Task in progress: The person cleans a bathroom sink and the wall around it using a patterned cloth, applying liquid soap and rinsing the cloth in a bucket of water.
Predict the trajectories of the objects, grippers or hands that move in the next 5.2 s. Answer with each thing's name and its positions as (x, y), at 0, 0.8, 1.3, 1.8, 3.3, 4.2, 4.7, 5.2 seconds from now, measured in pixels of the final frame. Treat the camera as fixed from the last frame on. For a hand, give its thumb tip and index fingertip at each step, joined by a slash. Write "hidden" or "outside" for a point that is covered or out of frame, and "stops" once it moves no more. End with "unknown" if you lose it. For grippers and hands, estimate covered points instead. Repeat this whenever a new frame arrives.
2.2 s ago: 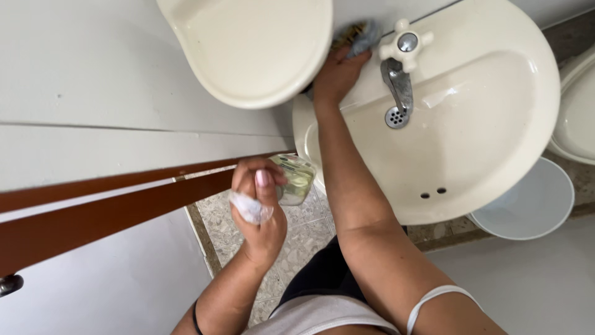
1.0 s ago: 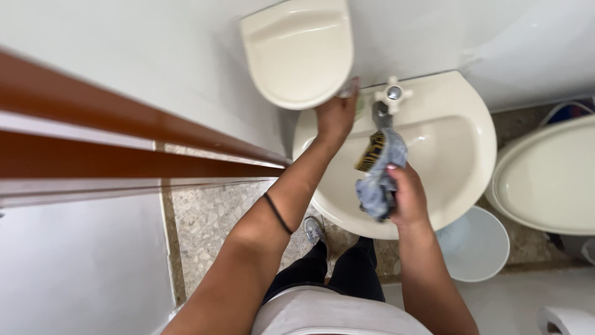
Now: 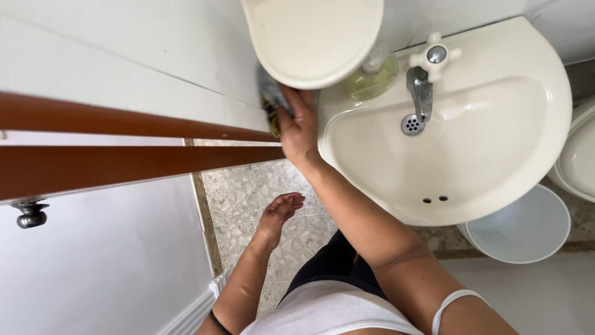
blue patterned cloth: (273, 100) (280, 130) outside hidden outside outside outside outside
left hand: (290, 196)/(299, 193) (318, 185)/(322, 179) (338, 177)/(346, 170) (355, 171)/(364, 164) (367, 186)/(376, 182) (386, 191)/(397, 186) (432, 184)/(445, 176) (457, 195)/(471, 187)
right hand: (287, 108)/(285, 88) (315, 85)/(326, 23) outside outside outside outside outside outside

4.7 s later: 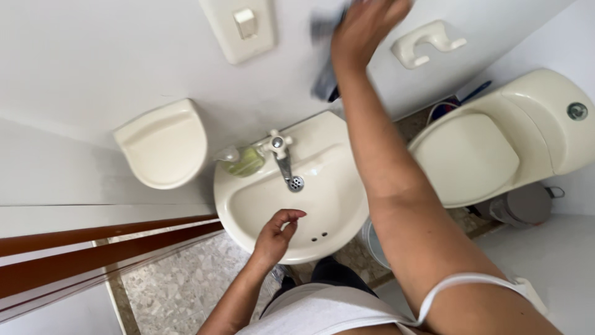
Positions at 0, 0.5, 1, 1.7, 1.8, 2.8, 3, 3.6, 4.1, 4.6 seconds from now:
blue patterned cloth: (327, 61) (472, 65) (402, 47) (441, 72) (445, 74) (349, 115) (368, 142) (338, 237) (275, 252) (221, 218)
left hand: (295, 223)/(302, 216) (319, 226)/(326, 218) (348, 202)/(354, 193) (369, 126)/(370, 112) (375, 131)/(376, 116) (340, 227)/(341, 220) (335, 230)/(337, 223) (273, 258)/(282, 253) (236, 281)/(243, 276) (200, 253)/(211, 245)
right hand: (358, 12)/outside (424, 24)/(440, 25) (417, 58)/(418, 46) unknown

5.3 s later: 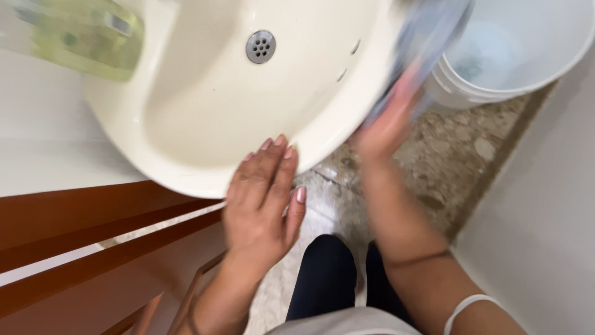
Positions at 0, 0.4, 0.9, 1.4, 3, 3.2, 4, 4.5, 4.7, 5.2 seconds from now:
blue patterned cloth: (426, 42) (369, 46) (337, 66) (304, 86) hidden outside (213, 86) (203, 85) (235, 7) (232, 3)
left hand: (300, 186)/(292, 151) (285, 184)/(279, 148) (301, 190)/(286, 148) (303, 214)/(281, 153) (194, 254)/(181, 236) (158, 228)/(140, 202) (137, 129)/(121, 106) (146, 134)/(137, 114) (148, 135)/(139, 115) (154, 130)/(147, 112)
right hand: (380, 96)/(403, 64) (329, 87)/(315, 71) (308, 93)/(299, 72) (298, 103)/(304, 80) unknown

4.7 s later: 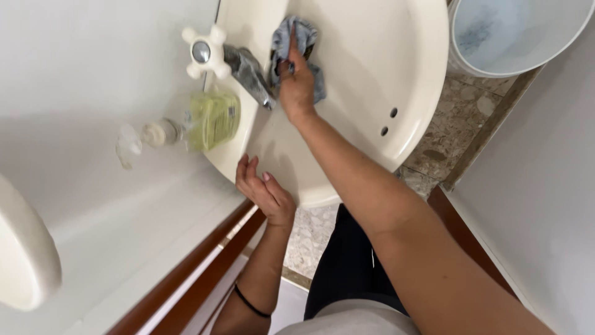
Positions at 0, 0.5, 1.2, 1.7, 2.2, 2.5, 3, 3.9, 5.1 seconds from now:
blue patterned cloth: (296, 51) (293, 49) (290, 72) (291, 109) outside outside (323, 57) (316, 79) (423, 16)
left hand: (265, 173)/(254, 158) (268, 169)/(257, 154) (268, 164)/(258, 150) (268, 164)/(256, 150) (269, 76)/(281, 90) (273, 67)/(288, 84) (280, 158)/(269, 146) (278, 163)/(265, 154) (277, 158)/(269, 149)
right hand: (278, 74)/(288, 41) (277, 78)/(283, 45) (281, 89)/(280, 64) (285, 132)/(278, 115) (369, 39)/(362, 30) (370, 45)/(362, 28) (319, 102)/(306, 82) (317, 113)/(306, 91) (405, 69)/(417, 23)

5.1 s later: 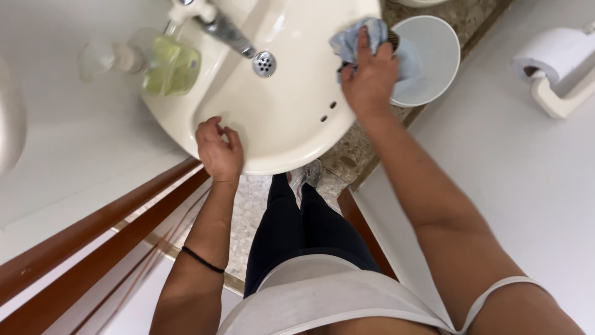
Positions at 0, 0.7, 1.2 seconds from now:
blue patterned cloth: (363, 41) (386, 113) (413, 76)
left hand: (226, 130)/(219, 120) (375, 89)/(383, 74) (431, 35)/(424, 34)
right hand: (345, 77)/(358, 44) (389, 122)/(389, 112) (418, 80)/(416, 80)

